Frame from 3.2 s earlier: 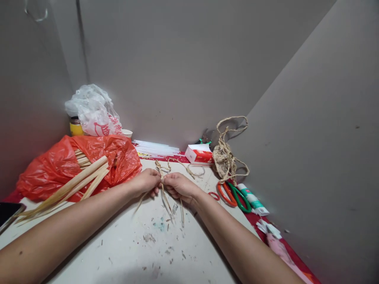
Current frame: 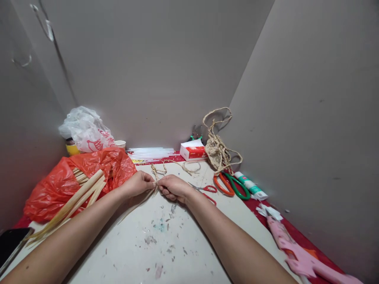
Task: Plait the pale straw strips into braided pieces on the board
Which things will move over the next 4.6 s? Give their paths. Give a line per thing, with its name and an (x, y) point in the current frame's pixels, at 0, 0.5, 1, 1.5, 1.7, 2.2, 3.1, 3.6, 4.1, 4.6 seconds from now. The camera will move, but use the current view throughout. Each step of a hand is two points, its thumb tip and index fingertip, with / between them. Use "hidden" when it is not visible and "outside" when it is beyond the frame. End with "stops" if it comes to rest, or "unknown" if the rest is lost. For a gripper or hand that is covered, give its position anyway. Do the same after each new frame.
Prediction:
left hand: (158, 185)/(155, 190) (158, 197)/(158, 196) (157, 182)/(157, 185) (156, 186)/(158, 191) (156, 184)/(156, 192) (157, 185)/(154, 192) (160, 186)/(156, 188) stops
right hand: (157, 185)/(162, 188) (158, 186)/(166, 187) (159, 186)/(159, 189) (160, 187)/(161, 193) (160, 189)/(161, 194) (161, 187)/(162, 192) (162, 177)/(166, 184) (156, 183)/(164, 192) (160, 188)/(161, 189) (156, 184)/(165, 189)

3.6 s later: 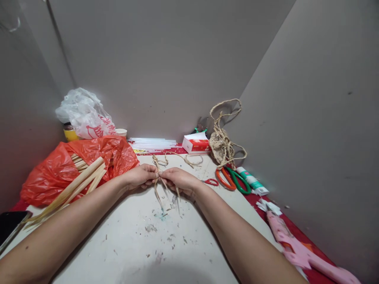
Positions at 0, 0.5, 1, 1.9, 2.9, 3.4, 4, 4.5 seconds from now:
left hand: (162, 178)/(157, 177) (163, 178)/(159, 179) (162, 179)/(158, 179) (166, 183)/(167, 183) (163, 176)/(157, 180) (163, 175)/(156, 178) (163, 176)/(156, 177) (164, 178)/(159, 181)
right hand: (158, 173)/(166, 182) (162, 178)/(163, 179) (158, 174)/(167, 180) (161, 177)/(166, 180) (162, 180)/(165, 185) (161, 185)/(163, 189) (162, 168)/(166, 176) (162, 176)/(166, 182)

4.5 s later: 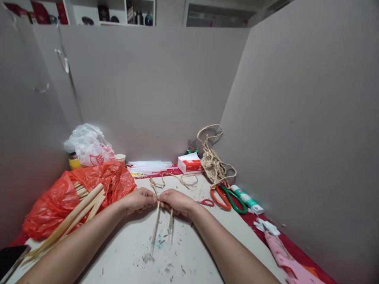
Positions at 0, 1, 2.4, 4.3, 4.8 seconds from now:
flat pale straw strip: (94, 210) hidden (109, 252) (55, 153) (97, 207)
left hand: (160, 202)/(157, 206) (99, 211)/(90, 216) (125, 224)/(119, 225) (68, 146)/(72, 152) (160, 196)/(155, 202)

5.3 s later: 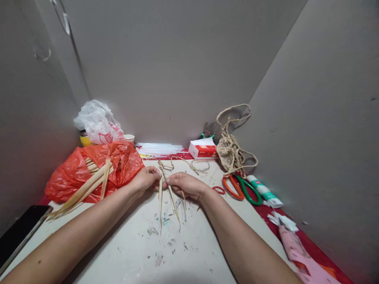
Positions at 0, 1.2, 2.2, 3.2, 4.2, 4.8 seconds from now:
left hand: (164, 175)/(159, 175) (168, 179)/(164, 177) (165, 181)/(163, 183) (166, 181)/(164, 182) stops
right hand: (166, 182)/(167, 188) (169, 180)/(166, 187) (166, 173)/(166, 187) (168, 174)/(169, 185) (170, 178)/(166, 178) (164, 179)/(157, 178)

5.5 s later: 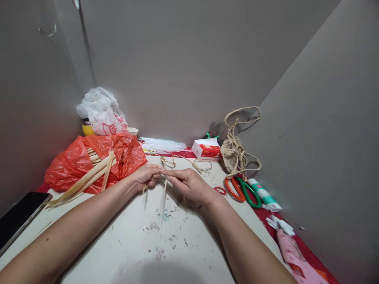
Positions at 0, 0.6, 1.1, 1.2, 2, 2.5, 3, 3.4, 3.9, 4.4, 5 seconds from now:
left hand: (167, 172)/(162, 173) (167, 172)/(162, 173) (169, 173)/(166, 175) (168, 174)/(165, 175) (168, 173)/(164, 175) (171, 174)/(166, 177) (171, 172)/(166, 175) (168, 174)/(167, 177) (165, 177)/(169, 177) (169, 176)/(171, 178) (165, 179)/(167, 162)
right hand: (170, 179)/(161, 174) (172, 181)/(165, 171) (169, 175)/(167, 177) (168, 179)/(163, 182) (174, 165)/(172, 168) (167, 172)/(168, 182) (169, 175)/(173, 178) (166, 175)/(170, 181) (166, 176)/(170, 180) (167, 174)/(171, 177) (165, 176)/(172, 180)

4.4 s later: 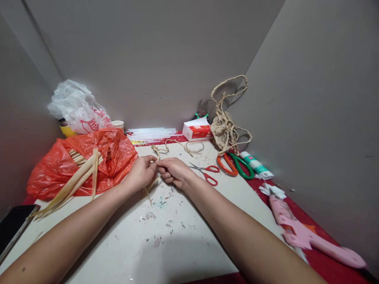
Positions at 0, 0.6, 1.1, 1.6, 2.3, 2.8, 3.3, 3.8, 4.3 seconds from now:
left hand: (158, 166)/(161, 166) (155, 168)/(156, 151) (151, 160)/(154, 156) (158, 164)/(154, 165) (157, 163)/(152, 166) (157, 166)/(151, 169) (157, 164)/(151, 168) (156, 168)/(153, 171) (158, 166)/(152, 170)
right hand: (156, 164)/(160, 166) (155, 165)/(162, 168) (156, 165)/(158, 167) (158, 165)/(160, 168) (156, 166)/(160, 169) (156, 169)/(162, 170) (157, 168)/(162, 172) (163, 171)/(165, 176) (155, 184)/(157, 190)

